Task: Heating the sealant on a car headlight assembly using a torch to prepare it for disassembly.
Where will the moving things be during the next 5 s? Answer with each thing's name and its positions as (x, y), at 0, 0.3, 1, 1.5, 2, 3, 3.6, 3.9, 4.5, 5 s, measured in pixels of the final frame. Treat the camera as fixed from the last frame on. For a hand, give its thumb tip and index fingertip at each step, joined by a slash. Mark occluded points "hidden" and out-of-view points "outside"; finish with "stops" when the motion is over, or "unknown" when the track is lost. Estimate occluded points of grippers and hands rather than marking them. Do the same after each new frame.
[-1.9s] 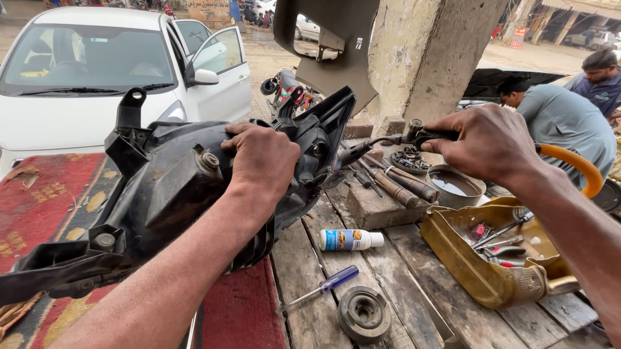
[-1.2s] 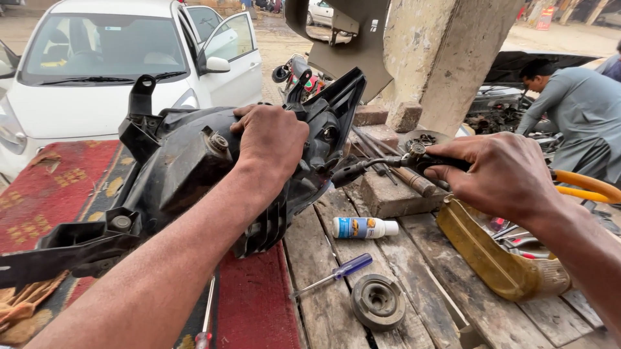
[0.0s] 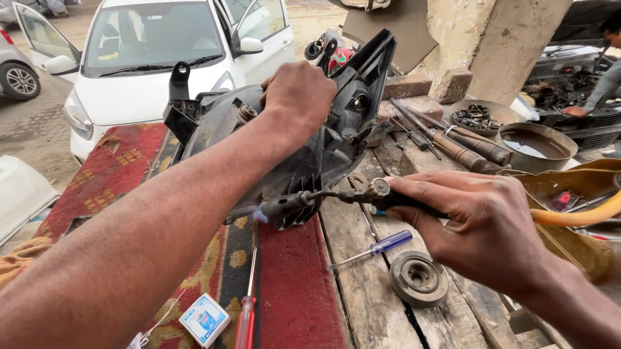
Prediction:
black car headlight assembly: (238, 126) (233, 121) (238, 125) (237, 128) (239, 130) (238, 149) (253, 148) (258, 146) stops
gas torch with orange hose: (376, 196) (338, 210) (348, 207) (389, 205) (430, 190) (481, 139) (489, 71) (499, 34) (494, 5) outside
left hand: (303, 103)/(298, 104) (299, 101)/(291, 102) (299, 96)/(293, 106) (298, 99)/(292, 102) (300, 97)/(291, 100) (292, 107)/(295, 104) (310, 111)/(308, 97) (325, 104)/(316, 94) (323, 111)/(317, 108) (329, 111)/(321, 106)
right hand: (391, 210)/(387, 188) (349, 225)/(347, 202) (358, 222)/(359, 199) (400, 221)/(398, 196) (444, 206)/(442, 184) (506, 150)/(500, 125) (503, 80)/(505, 66) (513, 42)/(513, 25) (505, 17)/outside (481, 6)/outside

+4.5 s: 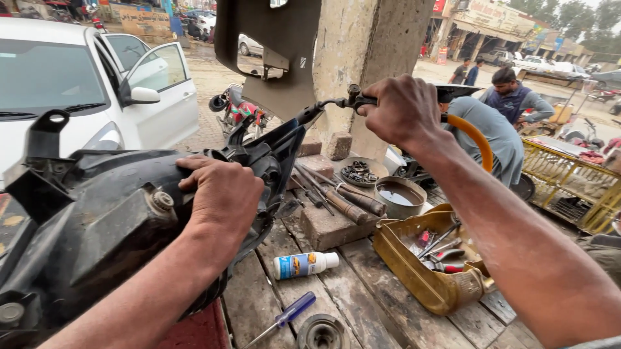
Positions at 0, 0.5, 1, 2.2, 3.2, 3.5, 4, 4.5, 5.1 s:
gas torch with orange hose: (355, 101) (334, 93) (291, 90) (182, 74) (96, 148) (101, 146) (77, 162) (84, 164) (146, 92)
left hand: (221, 185)/(214, 182) (227, 185)/(218, 180) (221, 184)/(210, 176) (226, 180)/(216, 164) (224, 187)/(216, 167) (231, 187)/(217, 165) (222, 188)/(210, 168) stops
right hand: (363, 110)/(360, 97) (346, 102)/(341, 91) (304, 97)/(294, 86) (195, 80)/(191, 65) (129, 152)/(103, 125) (132, 147)/(102, 120) (113, 163)/(79, 137) (124, 163)/(89, 137) (169, 99)/(152, 65)

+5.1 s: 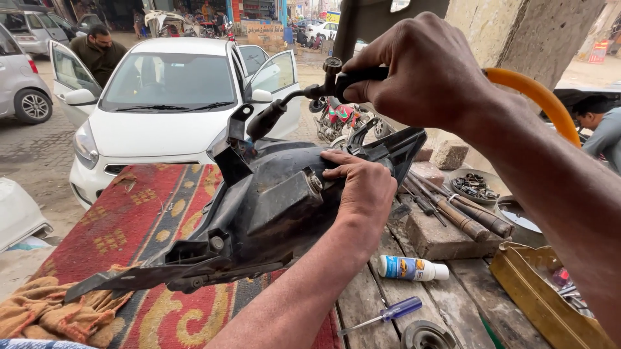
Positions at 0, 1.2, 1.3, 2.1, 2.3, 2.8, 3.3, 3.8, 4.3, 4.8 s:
black car headlight assembly: (289, 204) (288, 203) (287, 202) (284, 204) (285, 205) (282, 204) (278, 201) (279, 199) (277, 199) (268, 193)
gas torch with orange hose: (331, 87) (408, 102) (415, 102) (491, 106) (513, 110) (517, 145) (500, 180) (483, 207) (468, 224) (442, 243)
left hand: (358, 177)/(346, 162) (356, 172)/(344, 159) (357, 172)/(344, 159) (354, 174)/(341, 161) (353, 176)/(341, 163) (348, 176)/(341, 162) (344, 176)/(337, 168) (344, 175)/(338, 168) (339, 169)/(335, 165) (326, 164)/(323, 166)
right hand: (348, 94)/(339, 65) (417, 108)/(417, 91) (424, 110)/(425, 94) (498, 113)/(503, 95) (522, 117)/(529, 102) (524, 152)/(532, 138) (511, 189)/(512, 176) (502, 215)/(494, 195) (489, 234)/(478, 214) (458, 254)/(451, 234)

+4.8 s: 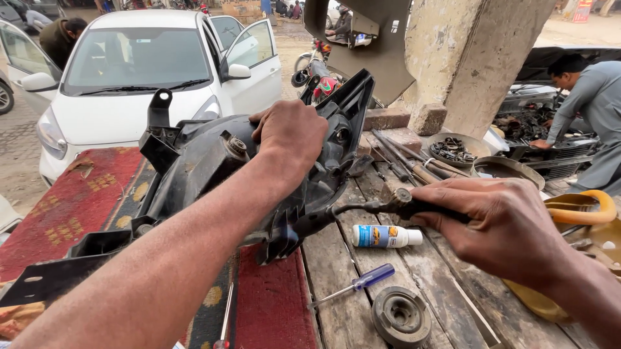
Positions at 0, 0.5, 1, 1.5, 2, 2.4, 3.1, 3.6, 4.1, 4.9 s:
black car headlight assembly: (221, 167) (220, 159) (216, 153) (216, 150) (216, 150) (219, 154) (217, 161) (219, 167) (223, 178) (230, 177)
gas torch with orange hose: (401, 206) (342, 239) (301, 248) (291, 254) (341, 245) (369, 233) (398, 218) (415, 199) (431, 173) (459, 92)
right hand: (418, 216)/(410, 195) (354, 253)/(353, 230) (315, 262)/(311, 239) (304, 270)/(302, 244) (352, 256)/(352, 240) (379, 246)/(378, 227) (415, 231)/(412, 211) (438, 207)/(428, 190) (457, 183)/(446, 162) (471, 101)/(471, 82)

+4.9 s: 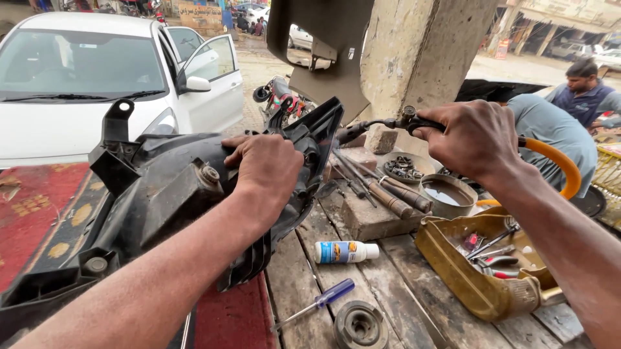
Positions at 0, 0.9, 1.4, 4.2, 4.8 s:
black car headlight assembly: (194, 199) (206, 195) (208, 193) (226, 187) (228, 183)
gas torch with orange hose: (408, 121) (381, 70) (339, 70) (208, 71) (200, 111)
left hand: (260, 157)/(257, 153) (270, 166)/(262, 159) (269, 163)/(261, 155) (289, 158)/(278, 155) (279, 160)/(271, 142)
right hand: (418, 129)/(417, 113) (397, 77)/(391, 66) (352, 72)/(344, 61) (299, 65)/(285, 46) (220, 112)/(202, 83)

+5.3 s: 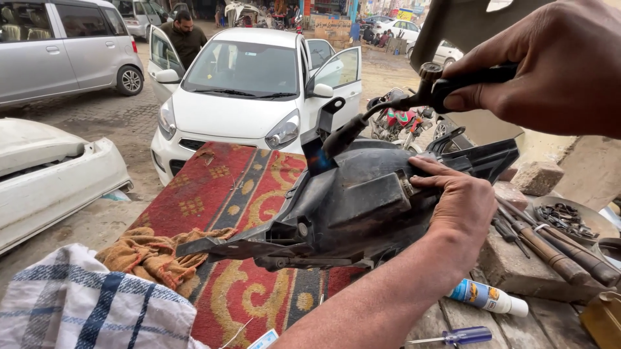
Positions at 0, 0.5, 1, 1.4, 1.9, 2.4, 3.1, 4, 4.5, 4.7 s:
black car headlight assembly: (376, 204) (367, 203) (365, 201) (362, 202) (348, 198) stops
gas torch with orange hose: (428, 94) (473, 86) (522, 99) (561, 122) (611, 130) outside outside (609, 270) (588, 290) (577, 295)
left hand: (452, 190)/(437, 166) (446, 188)/(435, 168) (448, 185)/(435, 164) (447, 185)/(432, 167) (424, 175)/(417, 163) (421, 176)/(411, 164) (420, 179)/(411, 170) (413, 179)/(411, 172) stops
right hand: (448, 101)/(445, 74) (489, 92)/(491, 73) (533, 105)/(542, 82) (573, 128)/(582, 111) (617, 140)/outside outside outside outside outside/(605, 282) (600, 316)/(594, 288)

